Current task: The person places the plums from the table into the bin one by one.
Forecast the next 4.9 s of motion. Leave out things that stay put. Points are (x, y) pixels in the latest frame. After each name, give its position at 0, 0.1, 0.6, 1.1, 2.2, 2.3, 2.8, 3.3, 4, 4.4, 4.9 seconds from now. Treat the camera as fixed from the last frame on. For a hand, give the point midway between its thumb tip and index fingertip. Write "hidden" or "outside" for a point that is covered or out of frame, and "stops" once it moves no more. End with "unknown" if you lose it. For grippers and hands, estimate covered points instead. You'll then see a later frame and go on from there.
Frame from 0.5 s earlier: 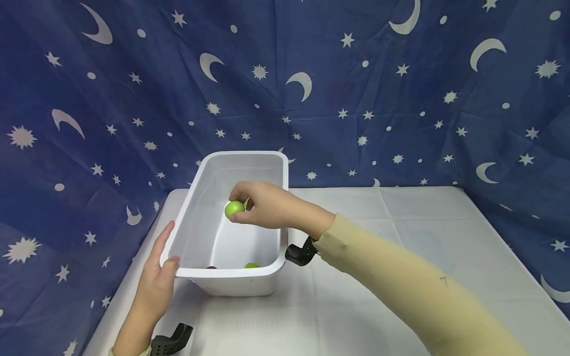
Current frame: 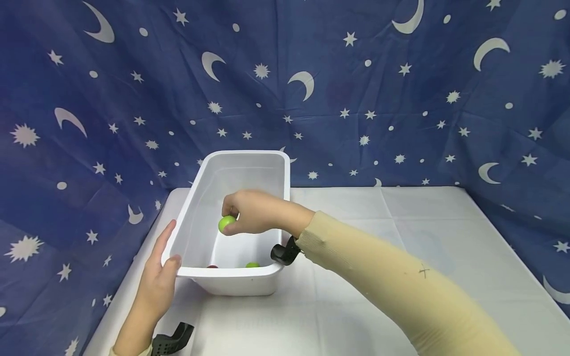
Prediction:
green plum: (227, 224) (227, 225) (248, 215) stops
green and red plum: hidden hidden hidden (396, 292) (396, 292) (396, 292) (396, 292) (396, 291) (395, 290) (392, 279) (390, 268)
right hand: (226, 226) (226, 226) (232, 211) (280, 192) (374, 252) (378, 258) (386, 280) (389, 286) (392, 290) (386, 281) (383, 270)

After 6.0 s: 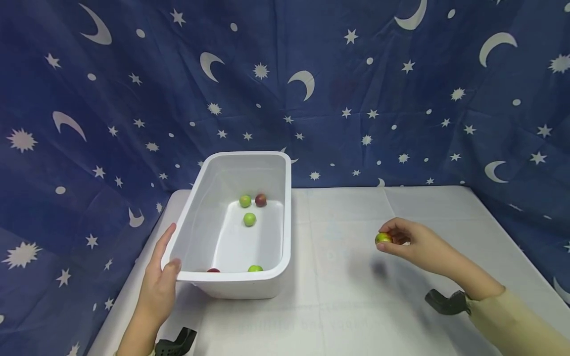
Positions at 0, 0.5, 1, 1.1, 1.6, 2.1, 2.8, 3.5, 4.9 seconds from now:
green and red plum: (384, 239) (372, 232) (366, 227) (365, 227) (363, 223) (358, 223) (354, 219) (329, 207) (260, 213)
right hand: (377, 241) (365, 233) (360, 229) (359, 229) (356, 226) (353, 226) (348, 222) (322, 212) (253, 215)

